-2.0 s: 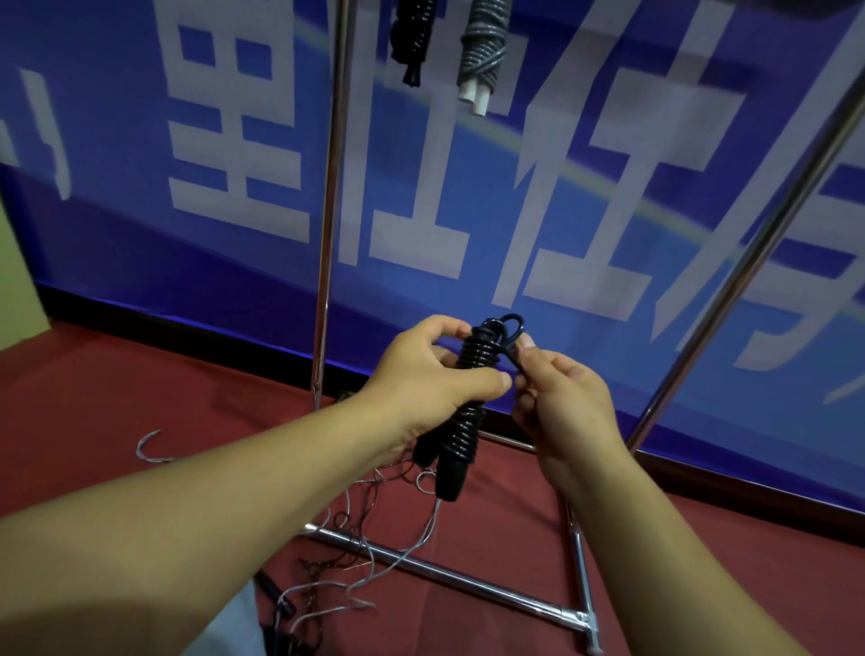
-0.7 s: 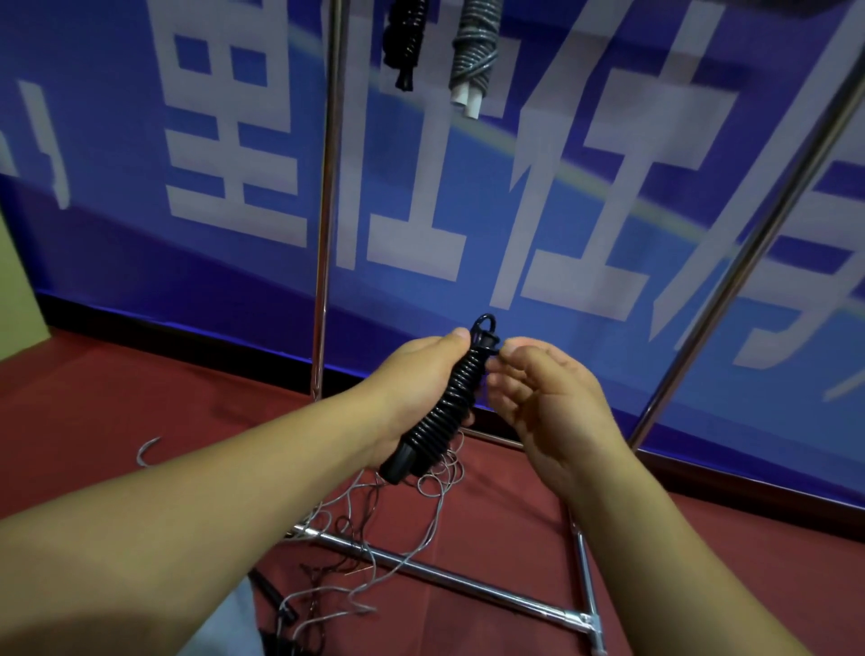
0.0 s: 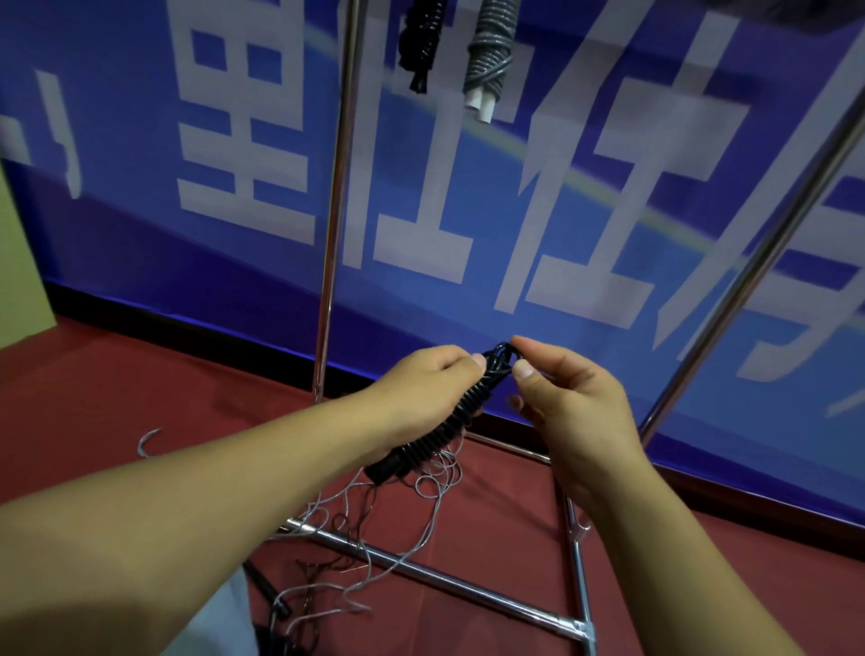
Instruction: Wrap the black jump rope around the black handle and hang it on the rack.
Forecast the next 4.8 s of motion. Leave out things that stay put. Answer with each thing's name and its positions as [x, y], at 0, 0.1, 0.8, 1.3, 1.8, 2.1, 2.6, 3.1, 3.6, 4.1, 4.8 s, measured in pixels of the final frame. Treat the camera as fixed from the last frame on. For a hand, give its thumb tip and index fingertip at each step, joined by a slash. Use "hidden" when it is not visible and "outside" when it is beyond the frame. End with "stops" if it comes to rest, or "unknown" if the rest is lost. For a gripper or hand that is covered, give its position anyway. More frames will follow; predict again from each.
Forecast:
black jump rope with black handles: [450, 423] [449, 426] [474, 406] [475, 376] [496, 352] [541, 217] [514, 67] outside outside [542, 19] [582, 33]
left hand: [481, 355]/[486, 382] [482, 359]/[484, 389] [491, 357]/[485, 394] [508, 366]/[480, 376] [523, 348]/[485, 372] [573, 211]/[528, 271] outside/[568, 62] outside outside outside/[565, 7] [425, 349]/[415, 375]
right hand: [512, 366]/[507, 343] [513, 368]/[505, 348] [521, 348]/[521, 354] [520, 356]/[513, 366] [550, 345]/[547, 352] [607, 195]/[598, 210] outside outside outside outside [476, 375]/[481, 392]

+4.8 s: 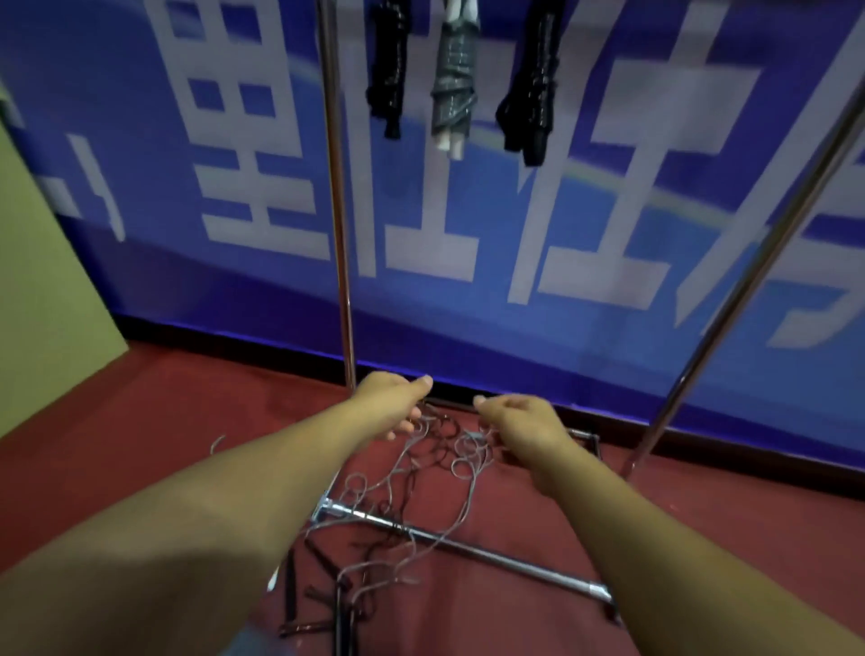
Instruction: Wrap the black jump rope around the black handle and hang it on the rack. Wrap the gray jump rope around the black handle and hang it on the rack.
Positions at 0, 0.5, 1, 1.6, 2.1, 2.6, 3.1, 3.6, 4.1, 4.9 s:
gray jump rope with black handles: [439, 538] [439, 538] [439, 538] [331, 586] [399, 537] [486, 371] [468, 475] [473, 378] [417, 346] [344, 341]
left hand: [429, 377]/[423, 400] [395, 544]/[391, 564] [344, 629]/[339, 643] [364, 642]/[367, 647] [430, 560]/[434, 563] [480, 404]/[485, 409] [451, 491]/[459, 492] [432, 393]/[430, 362] [433, 335]/[450, 332] [353, 317]/[371, 314]
right hand: [475, 401]/[480, 417] [464, 540]/[471, 566] [385, 589]/[389, 614] [400, 623]/[368, 654] [469, 514]/[437, 540] [613, 306]/[550, 330] [558, 431]/[511, 430] [549, 380]/[530, 415] [482, 401]/[448, 410] [471, 415]/[476, 506]

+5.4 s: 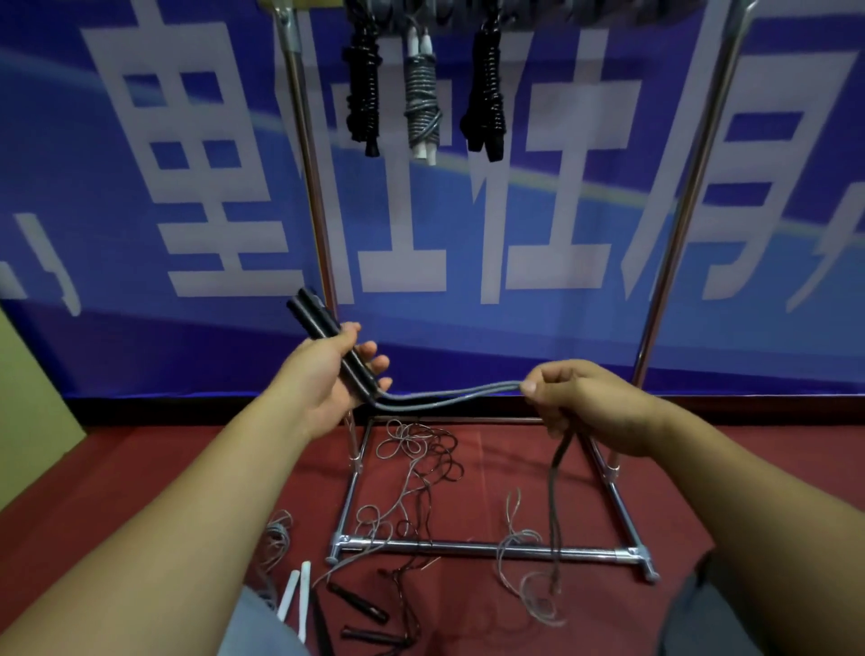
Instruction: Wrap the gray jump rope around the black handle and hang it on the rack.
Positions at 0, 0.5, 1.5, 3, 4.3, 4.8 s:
gray jump rope with black handles: [338, 349] [434, 412] [432, 402] [427, 409] [487, 433] [479, 376]
left hand: [358, 327]/[367, 326] [460, 410]/[472, 411] [463, 393]/[477, 414] [435, 416]/[441, 423] [491, 454]/[494, 471] [486, 397]/[494, 411]
right hand: [517, 390]/[542, 404] [472, 361]/[480, 363] [472, 341]/[463, 352] [504, 383]/[536, 402] [510, 337]/[506, 360] [496, 379]/[499, 384]

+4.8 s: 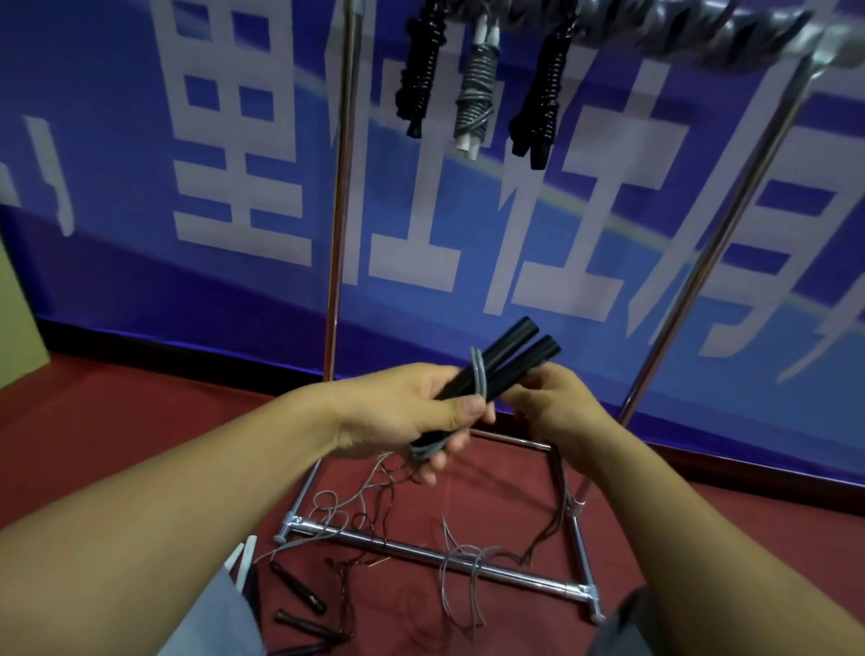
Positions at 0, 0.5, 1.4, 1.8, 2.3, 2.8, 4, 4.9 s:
gray jump rope with black handles: [480, 381] [434, 321] [422, 346] [442, 384] [463, 412] [464, 428] [456, 322] [414, 331]
left hand: [488, 403]/[492, 420] [447, 330]/[455, 350] [423, 361]/[415, 379] [443, 404]/[426, 408] [464, 429]/[437, 430] [456, 445]/[435, 434] [458, 340]/[462, 348] [415, 340]/[413, 360]
right hand: [494, 389]/[496, 394] [485, 360]/[497, 406] [447, 400]/[470, 414] [466, 383]/[472, 388] [477, 372]/[487, 385] [463, 388]/[495, 402] [497, 353]/[498, 375] [480, 382]/[494, 393]

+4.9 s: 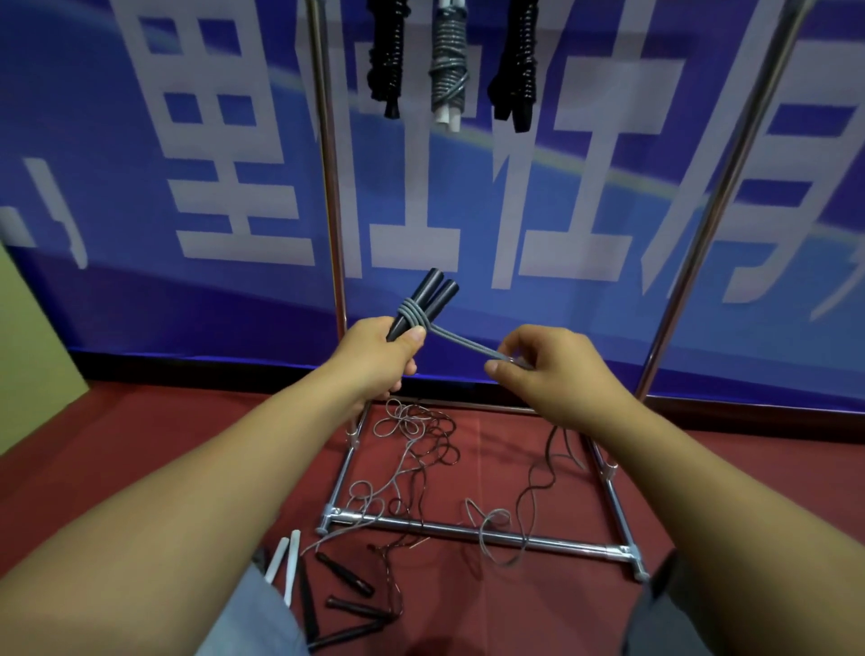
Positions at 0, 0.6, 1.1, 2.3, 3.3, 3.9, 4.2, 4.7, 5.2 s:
gray jump rope with black handles: [415, 315] [419, 343] [446, 396] [489, 420] [478, 322] [423, 300] [422, 307] [442, 328] [447, 385]
left hand: [417, 324]/[419, 343] [418, 351]/[415, 371] [444, 407]/[425, 417] [476, 436]/[453, 424] [475, 345]/[481, 349] [421, 315]/[425, 332] [417, 320]/[422, 337] [435, 340]/[428, 360] [442, 396]/[426, 413]
right hand: [487, 357]/[503, 366] [460, 377]/[475, 392] [472, 369]/[481, 375] [494, 374]/[504, 385] [510, 359]/[510, 368] [509, 347]/[499, 364] [501, 358]/[488, 382] [481, 369]/[496, 402] [488, 377]/[499, 381]

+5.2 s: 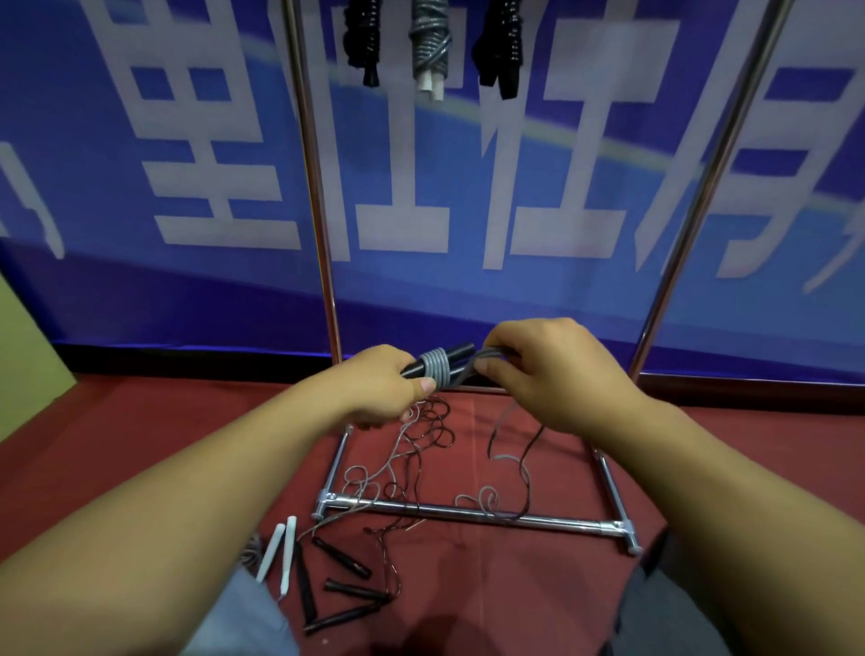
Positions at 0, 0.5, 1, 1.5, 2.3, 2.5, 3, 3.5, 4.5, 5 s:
gray jump rope with black handles: [435, 367] [460, 400] [479, 396] [499, 385] [446, 298] [439, 295] [432, 291] [420, 288] [480, 370] [488, 388]
left hand: [431, 378]/[415, 396] [450, 409]/[432, 423] [463, 414]/[434, 412] [481, 408]/[459, 405] [437, 317]/[445, 332] [432, 314]/[438, 330] [425, 308]/[429, 326] [413, 303]/[414, 323] [464, 390]/[441, 392] [471, 406]/[449, 409]
right hand: [476, 357]/[488, 361] [475, 345]/[493, 350] [486, 345]/[503, 355] [500, 365]/[501, 369] [503, 319]/[506, 331] [499, 332]/[509, 332] [498, 315]/[509, 348] [491, 342]/[498, 343] [504, 325]/[516, 345] [491, 324]/[505, 345]

